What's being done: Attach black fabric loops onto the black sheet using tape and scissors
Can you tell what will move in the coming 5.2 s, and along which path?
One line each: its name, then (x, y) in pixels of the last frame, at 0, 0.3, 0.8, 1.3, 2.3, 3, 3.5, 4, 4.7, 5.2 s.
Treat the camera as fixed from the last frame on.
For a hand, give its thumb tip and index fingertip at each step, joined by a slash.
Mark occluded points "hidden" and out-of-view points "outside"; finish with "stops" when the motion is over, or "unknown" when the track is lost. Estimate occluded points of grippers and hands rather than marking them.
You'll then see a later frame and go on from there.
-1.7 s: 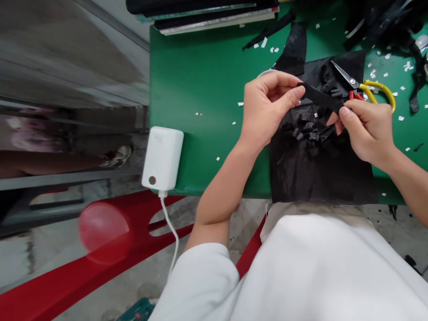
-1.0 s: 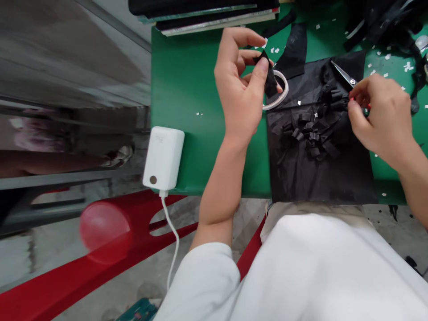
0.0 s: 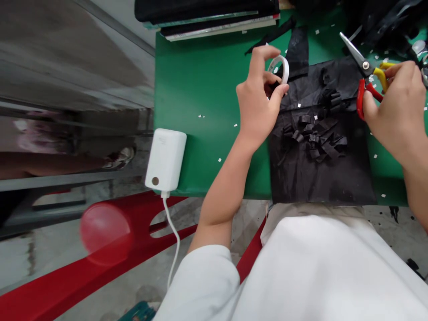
red and yellow handled scissors: (371, 73) (346, 89) (343, 93) (336, 100) (335, 100) (362, 80) (357, 91) stops
white tape roll: (278, 72) (283, 72) (291, 71) (298, 72) (301, 76) (270, 89) (268, 92) (264, 98) stops
black fabric strip: (274, 86) (276, 86) hidden hidden hidden hidden hidden (328, 113) (331, 111) (331, 111)
left hand: (292, 79)/(283, 61) (292, 81)/(292, 68) (304, 81)/(296, 77) (303, 81)/(300, 75) (312, 90)/(305, 86) (280, 95)/(276, 87) (293, 87)/(285, 82) (336, 118)/(324, 105) (332, 112)/(326, 111) (334, 114)/(325, 111)
right hand: (364, 96)/(377, 79) (346, 110)/(354, 93) (330, 122)/(353, 97) (334, 121)/(345, 101) (339, 117)/(337, 106) (358, 100)/(373, 83) (354, 107)/(369, 95) (324, 121)/(328, 119) (328, 111)/(337, 117) (328, 112)/(332, 115)

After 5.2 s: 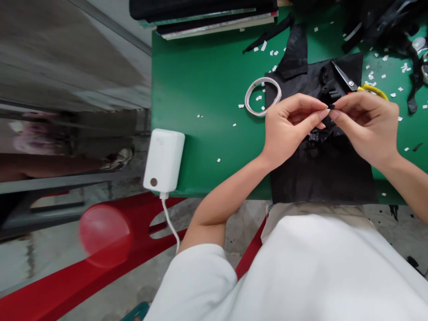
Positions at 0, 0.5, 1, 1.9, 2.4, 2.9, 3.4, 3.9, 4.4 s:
black fabric strip: (331, 109) (330, 110) (329, 110) (329, 111) (326, 113) (330, 113) (328, 120) stops
left hand: (334, 113)/(324, 110) (334, 113)/(324, 113) (335, 113)/(323, 114) (332, 112)/(321, 114) (333, 112)/(319, 114) (336, 115)/(327, 115) (335, 121)/(324, 126) (339, 121)/(328, 126) (338, 121)/(322, 130)
right hand: (328, 110)/(332, 114) (330, 110)/(330, 112) (330, 110)/(328, 112) (330, 113)/(328, 109) (327, 114)/(325, 113) (329, 117)/(324, 112) (324, 121)/(330, 127) (332, 113)/(331, 126) (331, 117)/(330, 122)

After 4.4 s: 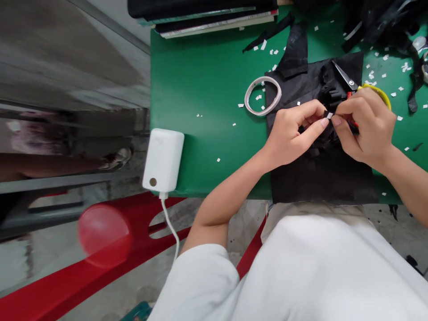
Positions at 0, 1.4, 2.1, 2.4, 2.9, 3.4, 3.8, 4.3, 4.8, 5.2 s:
left hand: (338, 121)/(322, 130) (343, 131)/(321, 139) (343, 131)/(321, 140) (341, 131)/(322, 140) (335, 123)/(324, 133) (334, 119)/(325, 130) (331, 119)/(328, 114) (332, 122)/(327, 129) (330, 123)/(326, 133) (328, 124)/(326, 134)
right hand: (331, 117)/(330, 122) (335, 125)/(334, 133) (336, 124)/(335, 135) (334, 125)/(335, 134) (337, 118)/(338, 124) (332, 121)/(337, 130) (333, 120)/(337, 130) (331, 122)/(337, 131) (327, 125)/(334, 133) (330, 126)/(334, 134)

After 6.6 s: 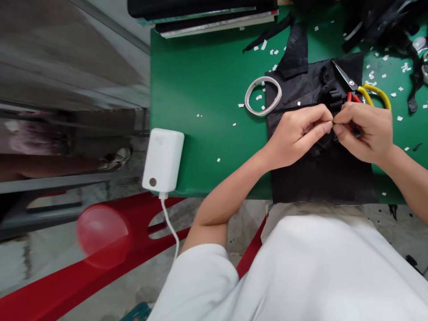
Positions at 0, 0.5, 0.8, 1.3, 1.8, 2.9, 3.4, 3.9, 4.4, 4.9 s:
small piece of white tape: hidden hidden hidden hidden hidden hidden hidden (337, 119) (334, 117) (340, 107)
left hand: (340, 126)/(327, 135) (338, 126)/(327, 137) (338, 125)/(327, 136) (337, 127)/(327, 136) (333, 127)/(327, 136) (329, 125)/(326, 135) (330, 127)/(326, 137) (320, 117)/(319, 129) (290, 113)/(287, 118) (319, 120)/(330, 114)
right hand: (335, 128)/(338, 137) (334, 129)/(340, 137) (334, 126)/(339, 136) (335, 125)/(339, 136) (332, 127)/(340, 136) (337, 126)/(339, 136) (337, 129)/(343, 139) (339, 123)/(345, 132) (332, 118)/(339, 129) (337, 106)/(340, 116)

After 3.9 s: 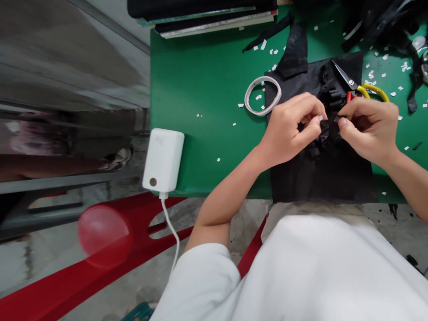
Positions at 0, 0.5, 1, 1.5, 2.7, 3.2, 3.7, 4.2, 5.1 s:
black fabric strip: (336, 120) (333, 119) (336, 115) (336, 115) (330, 116) (331, 117) (329, 119) (328, 119) (327, 108)
small piece of white tape: (336, 119) (333, 116) (340, 106) (339, 104) hidden hidden hidden hidden hidden
left hand: (319, 116)/(319, 128) (289, 113)/(286, 118) (318, 120)/(329, 114) (330, 130)/(335, 135) (337, 117)/(327, 122) (337, 115)/(321, 122) (336, 115)/(317, 121) (328, 121)/(320, 127) (321, 102)/(317, 102)
right hand: (338, 122)/(344, 131) (332, 117)/(339, 128) (337, 105)/(339, 116) (336, 104)/(336, 112) (331, 113)/(332, 121) (331, 115)/(330, 122) (332, 125)/(326, 126) (329, 118)/(332, 130) (333, 106)/(335, 116)

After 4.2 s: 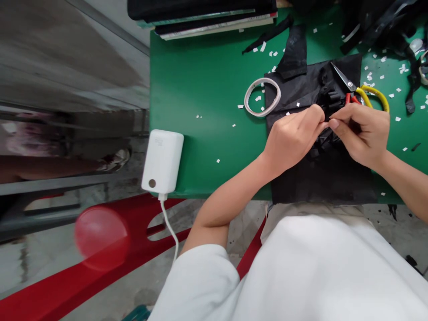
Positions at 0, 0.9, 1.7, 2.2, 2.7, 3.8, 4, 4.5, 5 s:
red and yellow handled scissors: (356, 90) (356, 90) (356, 90) (356, 90) (356, 90) (356, 90) (356, 90) (365, 76) (345, 94)
white tape roll: (262, 97) (262, 97) (262, 97) (262, 97) (262, 97) (291, 60) (299, 72) (301, 86) (299, 86)
black fabric strip: (327, 120) (326, 110) (316, 117) (319, 117) (319, 115) hidden hidden hidden hidden
left hand: (327, 122)/(319, 129) (320, 104)/(317, 104) (301, 116)/(312, 113) (305, 118)/(314, 117) (289, 96)/(299, 94) (293, 81)/(299, 68) (304, 85)/(305, 72) (309, 89)/(308, 77) (306, 87)/(305, 75)
right hand: (328, 120)/(331, 132) (332, 108)/(334, 118) (322, 127)/(320, 123) (326, 125)/(325, 127) (336, 110)/(336, 115) (354, 107)/(367, 99) (351, 110)/(362, 105) (357, 99)/(370, 85) (329, 115)/(352, 98)

